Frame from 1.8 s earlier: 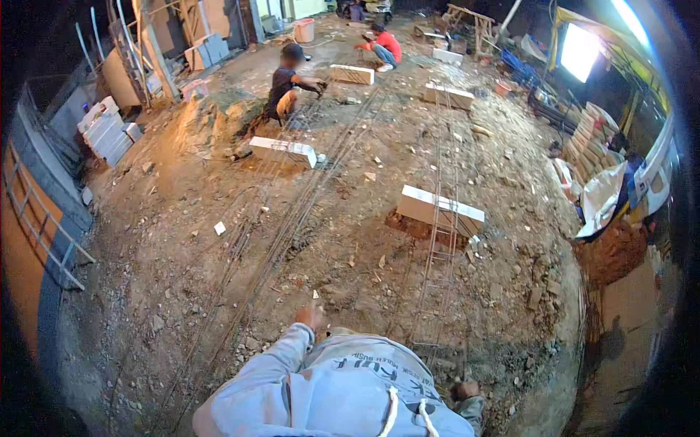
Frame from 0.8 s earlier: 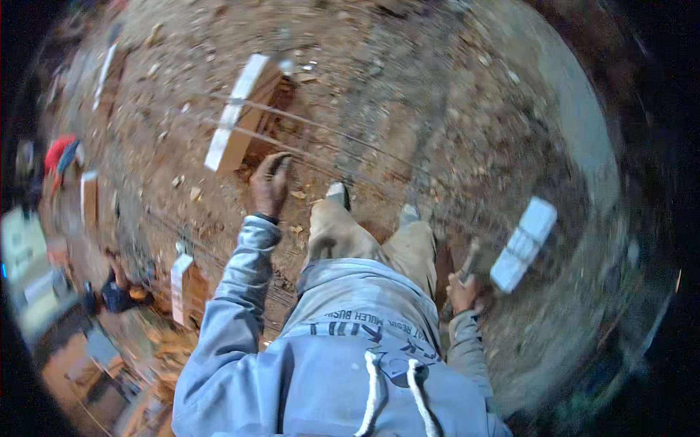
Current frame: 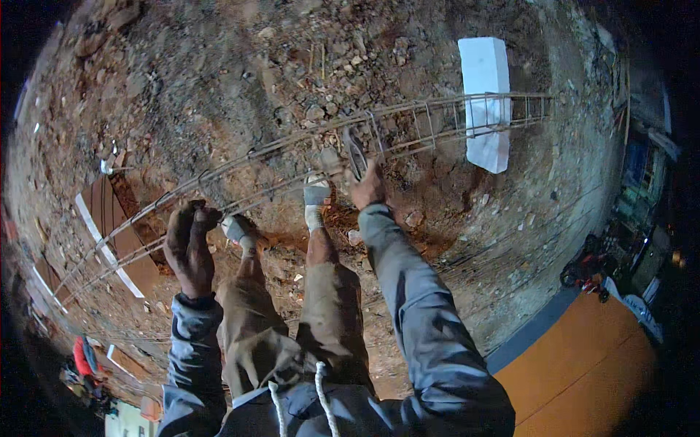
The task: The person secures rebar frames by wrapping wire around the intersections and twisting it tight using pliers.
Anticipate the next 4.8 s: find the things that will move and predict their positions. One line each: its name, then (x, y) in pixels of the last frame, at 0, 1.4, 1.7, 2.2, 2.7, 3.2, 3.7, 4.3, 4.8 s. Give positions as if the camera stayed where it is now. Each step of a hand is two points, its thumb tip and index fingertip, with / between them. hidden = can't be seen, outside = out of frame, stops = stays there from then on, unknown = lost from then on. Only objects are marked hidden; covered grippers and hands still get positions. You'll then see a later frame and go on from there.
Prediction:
metal pliers: (355, 155) (221, 205) (194, 224) (192, 207) stops
thin tie wire: hidden hidden hidden (321, 187) (355, 120) (355, 122) (360, 124) (361, 124) (365, 121)
left hand: (201, 215)/(204, 204) (173, 261)/(180, 258) (134, 209)/(143, 204) (312, 184)/(318, 180) (343, 113)/(343, 114) (347, 99)/(353, 115) (362, 120)/(357, 123) (356, 126)/(348, 123) (360, 124)/(357, 114)
right hand: (346, 173)/(366, 162) (197, 239)/(198, 218) (165, 223)/(169, 211) (321, 196)/(318, 195) (375, 142)/(370, 139) (363, 134)/(357, 134) (364, 132)/(361, 132) (363, 127)/(367, 129) (372, 136)/(374, 134)

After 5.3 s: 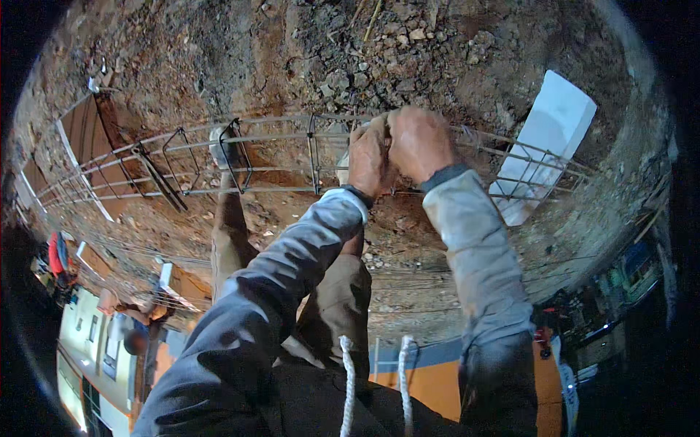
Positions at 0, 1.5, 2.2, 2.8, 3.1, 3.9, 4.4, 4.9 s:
metal pliers: (159, 178) (160, 181) (456, 120) (458, 143) (458, 159) (481, 158) (475, 138) (491, 141)
left hand: (399, 153)/(390, 116) (158, 168)/(152, 159) (414, 154)/(423, 173) (432, 157)/(438, 162) (432, 154)/(438, 161) (463, 157)/(465, 146) (473, 147)/(472, 129) (483, 142)/(483, 108)
right hand: (399, 136)/(399, 131) (183, 216)/(187, 189) (488, 148)/(474, 126) (496, 156)/(481, 135) (471, 183)/(476, 172) (494, 174)/(507, 148) (502, 151)/(499, 122) (500, 180)/(528, 151)

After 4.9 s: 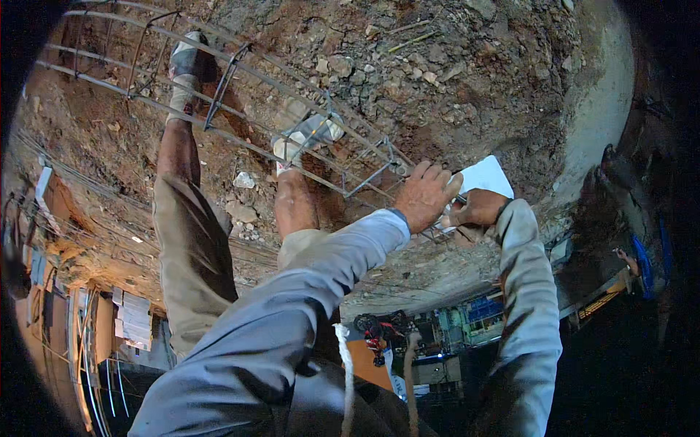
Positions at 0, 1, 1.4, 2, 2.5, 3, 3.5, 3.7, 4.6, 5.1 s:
metal pliers: (455, 201) (439, 212) (337, 207) (254, 149) (179, 84) (193, 50) (149, 74) stops
left hand: (444, 195)/(460, 175) (431, 218)/(437, 208) (349, 184)/(334, 163) (209, 153)/(216, 152) (133, 145)/(144, 137) (224, 81)/(222, 77) (249, 44)/(251, 20) (200, 44)/(207, 17) (236, 72)/(241, 59) (224, 74)/(232, 73)
right hand: (445, 229)/(468, 215) (438, 229)/(447, 226) (322, 242)/(350, 236) (238, 177)/(252, 155) (162, 131)/(196, 107) (243, 150)/(248, 138) (245, 98)/(238, 93) (240, 80)/(238, 71) (242, 77)/(244, 78) (242, 76)/(248, 82)

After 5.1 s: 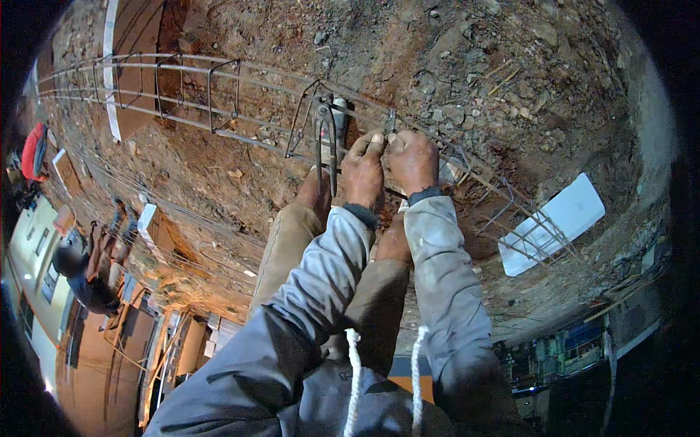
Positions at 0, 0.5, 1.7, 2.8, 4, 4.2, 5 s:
metal pliers: (326, 142) (326, 142) (326, 142) (326, 142) (342, 132) (353, 129) (381, 79)
left hand: (377, 136)/(379, 133) (381, 138)/(375, 140) (376, 135)/(383, 137) (393, 138)/(392, 141) (327, 191)/(327, 179) (300, 169)/(305, 162) (413, 134)/(437, 132)
right hand: (393, 138)/(397, 142) (393, 133)/(401, 140) (389, 130)/(397, 138) (412, 136)/(418, 152) (327, 146)/(359, 148) (331, 149)/(354, 155) (462, 87)/(410, 66)

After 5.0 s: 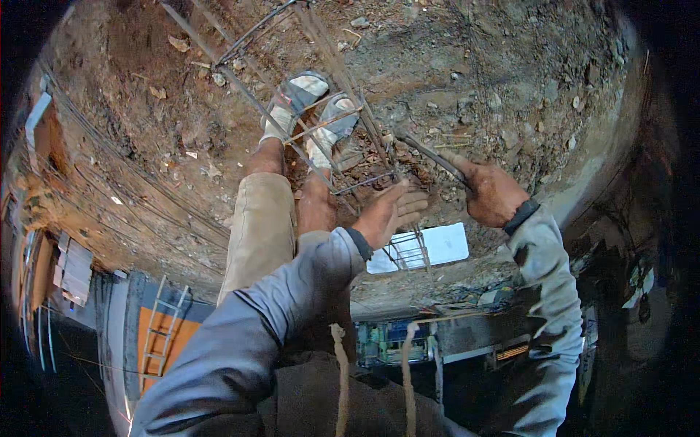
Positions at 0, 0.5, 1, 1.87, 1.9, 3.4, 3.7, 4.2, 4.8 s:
metal pliers: (440, 162) (442, 186) (431, 195) (443, 206) (445, 208) (460, 188) (460, 174) (461, 170) (460, 207)
left hand: (406, 184)/(417, 187) (400, 194)/(401, 198) (403, 191)/(406, 193) (404, 196)/(407, 175) (407, 200)/(415, 175) (456, 186)/(464, 170) (452, 169)/(459, 147) (456, 177)/(457, 159) (443, 213)/(438, 198)
right hand: (474, 199)/(450, 153) (473, 224)/(443, 186) (464, 227)/(441, 194) (446, 206)/(458, 223) (448, 205)/(458, 225) (469, 216)/(483, 203) (487, 175)/(487, 150) (482, 169)/(483, 154) (459, 219)/(462, 212)

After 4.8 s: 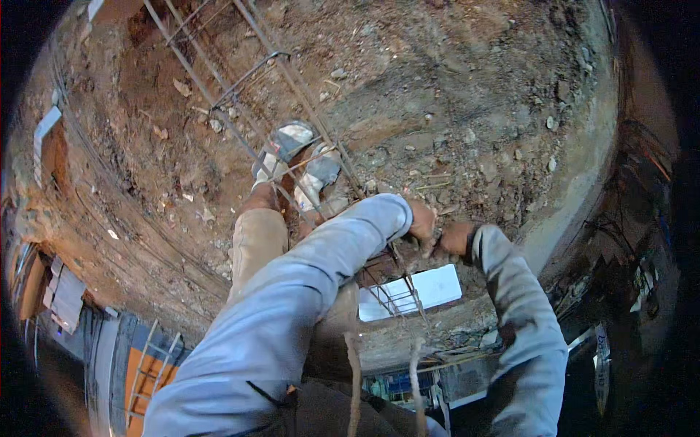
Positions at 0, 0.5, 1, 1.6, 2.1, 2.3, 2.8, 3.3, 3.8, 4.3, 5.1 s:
metal pliers: (435, 234) (431, 223) (404, 290) (408, 398) (273, 390) (298, 344) (334, 327) (367, 309) (397, 291) (345, 304) (296, 225)
left hand: (423, 245)/(418, 232) (418, 237)/(425, 218) (403, 275)/(383, 242) outside/(403, 426) unknown
right hand: (440, 251)/(443, 245) (439, 234)/(454, 226) (398, 307)/(408, 297) (382, 417)/(391, 397) (271, 408)/(274, 380) (287, 363)/(288, 335) (322, 274)/(345, 264) (290, 122)/(350, 74) (361, 307)/(369, 291) (323, 316)/(327, 302) (290, 230)/(292, 217)

